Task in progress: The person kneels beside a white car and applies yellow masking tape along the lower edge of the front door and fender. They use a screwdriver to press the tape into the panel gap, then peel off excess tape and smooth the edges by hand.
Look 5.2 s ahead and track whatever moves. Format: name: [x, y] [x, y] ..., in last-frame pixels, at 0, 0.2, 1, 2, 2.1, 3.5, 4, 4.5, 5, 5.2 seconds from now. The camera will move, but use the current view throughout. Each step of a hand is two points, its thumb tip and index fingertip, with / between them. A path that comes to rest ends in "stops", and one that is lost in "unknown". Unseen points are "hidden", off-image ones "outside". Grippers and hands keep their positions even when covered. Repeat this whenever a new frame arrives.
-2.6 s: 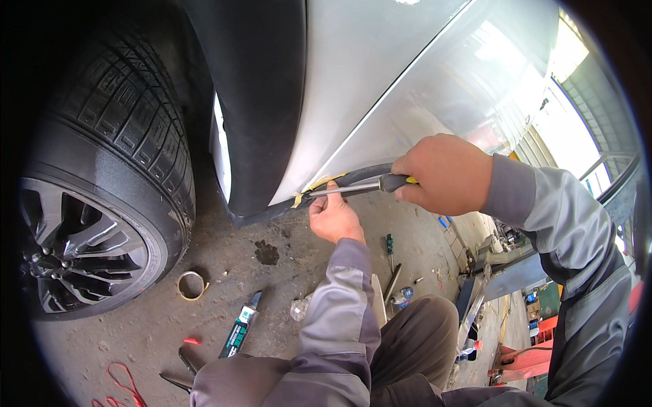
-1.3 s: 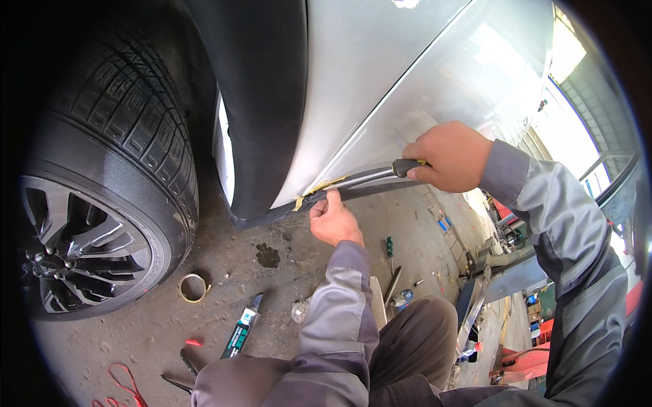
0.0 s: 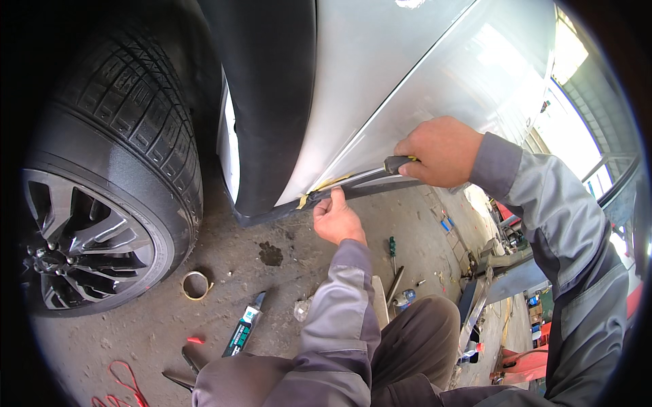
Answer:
black and yellow handled screwdriver: [379, 169] [381, 168] [396, 178] [384, 230] [383, 230] [388, 249] stops
left hand: [334, 185]/[335, 199] [334, 185]/[335, 199] [333, 188]/[334, 198] [319, 190]/[320, 213] [318, 190]/[319, 214] [286, 346]/[254, 348] [294, 347]/[265, 348] [296, 345]/[265, 347] [280, 332]/[256, 328] [288, 316]/[263, 317]
right hand: [408, 170]/[412, 163] [410, 169]/[417, 163] [431, 183]/[432, 172] [379, 242]/[384, 249] [376, 242]/[380, 248] [314, 184]/[308, 194] stops

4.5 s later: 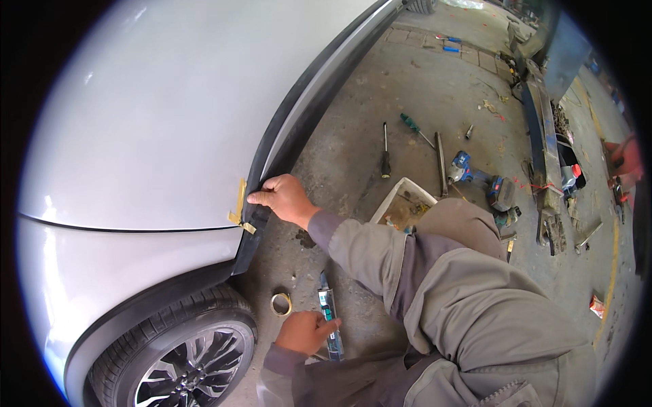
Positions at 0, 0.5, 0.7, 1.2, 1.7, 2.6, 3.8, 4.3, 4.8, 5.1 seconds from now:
left hand: [338, 321]/[319, 335] [330, 313]/[315, 318] [324, 299]/[312, 309] [299, 259]/[301, 266] [265, 225]/[282, 229] [249, 210]/[271, 211] [262, 196]/[285, 198] stops
right hand: [249, 199]/[265, 202] [250, 200]/[267, 202] [252, 199]/[267, 198] [250, 198]/[264, 196] [249, 199]/[263, 199] [253, 200]/[266, 202] [262, 176]/[267, 170] [255, 180]/[259, 172] [254, 176]/[258, 176] [253, 176]/[255, 177]

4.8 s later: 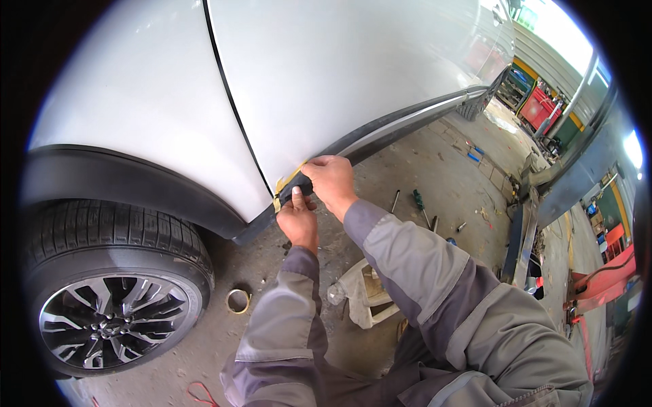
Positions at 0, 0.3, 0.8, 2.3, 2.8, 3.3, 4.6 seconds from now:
crinkled yellow masking tape strip: [285, 181] [285, 181] [285, 181] [285, 181] [285, 181] [283, 185] [271, 194]
left hand: [294, 186]/[308, 199] [294, 186]/[308, 199] [293, 186]/[307, 200] [273, 216]/[274, 216] [275, 210]/[277, 209] [281, 208]/[284, 207] [283, 215]/[286, 216]
right hand: [304, 166]/[305, 168] [304, 166]/[303, 167] [306, 165]/[308, 164] [295, 179]/[300, 180] [300, 177]/[304, 183] [307, 187]/[302, 176] [316, 181]/[305, 172]

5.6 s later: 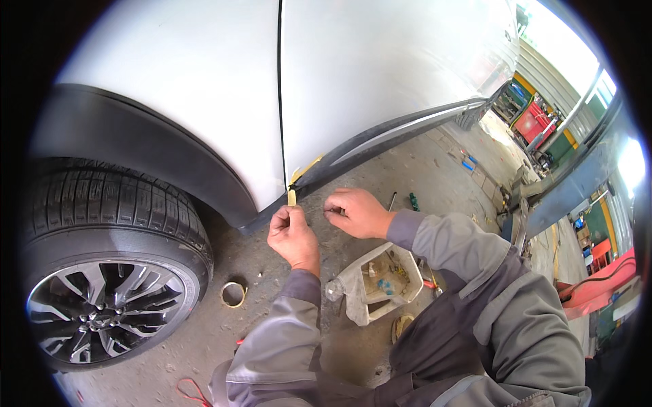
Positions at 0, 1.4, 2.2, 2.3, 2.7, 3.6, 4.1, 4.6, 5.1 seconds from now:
crinkled yellow masking tape strip: [297, 176] [300, 176] [301, 175] [302, 175] [307, 174] [384, 194] [351, 195] [321, 221] [312, 242]
left hand: [293, 205]/[298, 210] [304, 212]/[302, 215] [299, 216]/[298, 217] [300, 216]/[298, 216] [300, 217]/[297, 217] [310, 249]/[306, 250] [309, 274]/[304, 275] [319, 258]/[320, 261] [318, 259]/[322, 265]
right hand: [326, 216]/[330, 212] [315, 192]/[321, 197] [324, 189]/[331, 193] [325, 190]/[332, 194] [333, 187]/[341, 192] [400, 204]/[402, 207] [371, 199]/[370, 200] [334, 233]/[335, 231] [319, 243]/[319, 241]

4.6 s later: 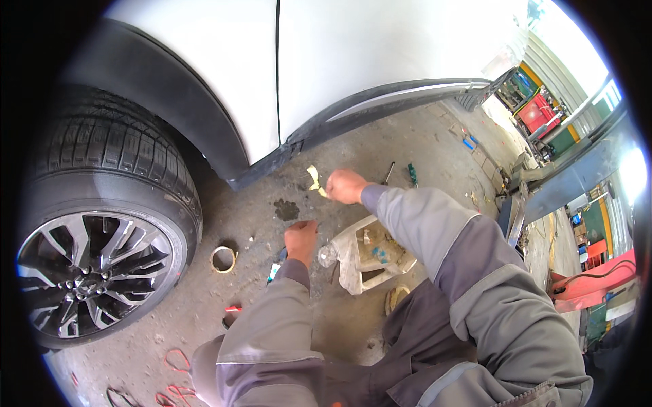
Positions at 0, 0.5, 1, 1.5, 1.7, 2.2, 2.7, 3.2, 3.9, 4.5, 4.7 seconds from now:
crinkled yellow masking tape strip: [316, 183] [305, 205] [313, 171] [334, 196] stops
roll of masking tape: [223, 259] [223, 259] [223, 259] [223, 259] [223, 259] [223, 259] [223, 259] [223, 259] [223, 259] [224, 252] [251, 232]
left hand: [313, 221]/[314, 225] [312, 223]/[316, 229] [310, 233]/[312, 239] [307, 236]/[311, 242] [308, 236]/[312, 242] [305, 232]/[310, 237] [309, 158]/[319, 168] [289, 141]/[308, 150] [262, 232]/[259, 236] [234, 255]/[233, 249] [258, 233]/[255, 230]
right hand: [330, 197]/[330, 195] [313, 206]/[313, 204] [313, 194]/[314, 194] [314, 150]/[329, 157] [310, 134]/[324, 135] [302, 133]/[315, 133] [300, 135]/[312, 133] [300, 136]/[313, 136] [298, 136]/[311, 136] [297, 136]/[306, 136] [296, 136]/[303, 134]

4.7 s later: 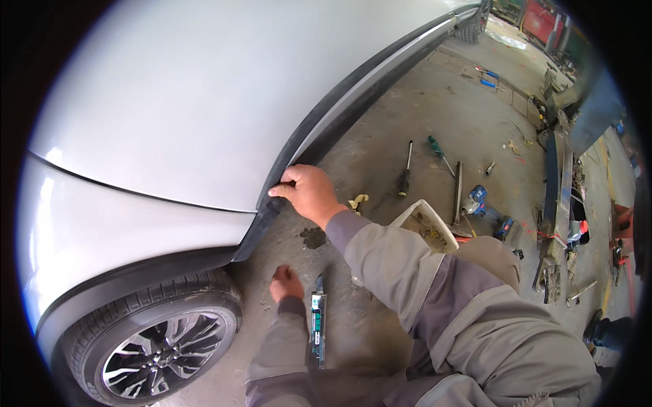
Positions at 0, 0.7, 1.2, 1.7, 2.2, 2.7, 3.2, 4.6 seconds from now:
roll of masking tape: [282, 275] [307, 237] [297, 206] [301, 205] [298, 187] [282, 179] [278, 183] [272, 178]
left hand: [292, 270]/[289, 267] [286, 220]/[283, 219] [277, 195]/[282, 194] [278, 187]/[284, 186] [285, 182]/[288, 180] [278, 181]/[287, 182] [282, 183]/[289, 181] [277, 173]/[297, 174]
right hand: [271, 192]/[279, 184] [270, 195]/[286, 187] [273, 191]/[292, 185] [288, 189]/[289, 181] [307, 181]/[309, 179] [304, 165]/[303, 161] [294, 169]/[294, 167] [280, 179]/[293, 168]

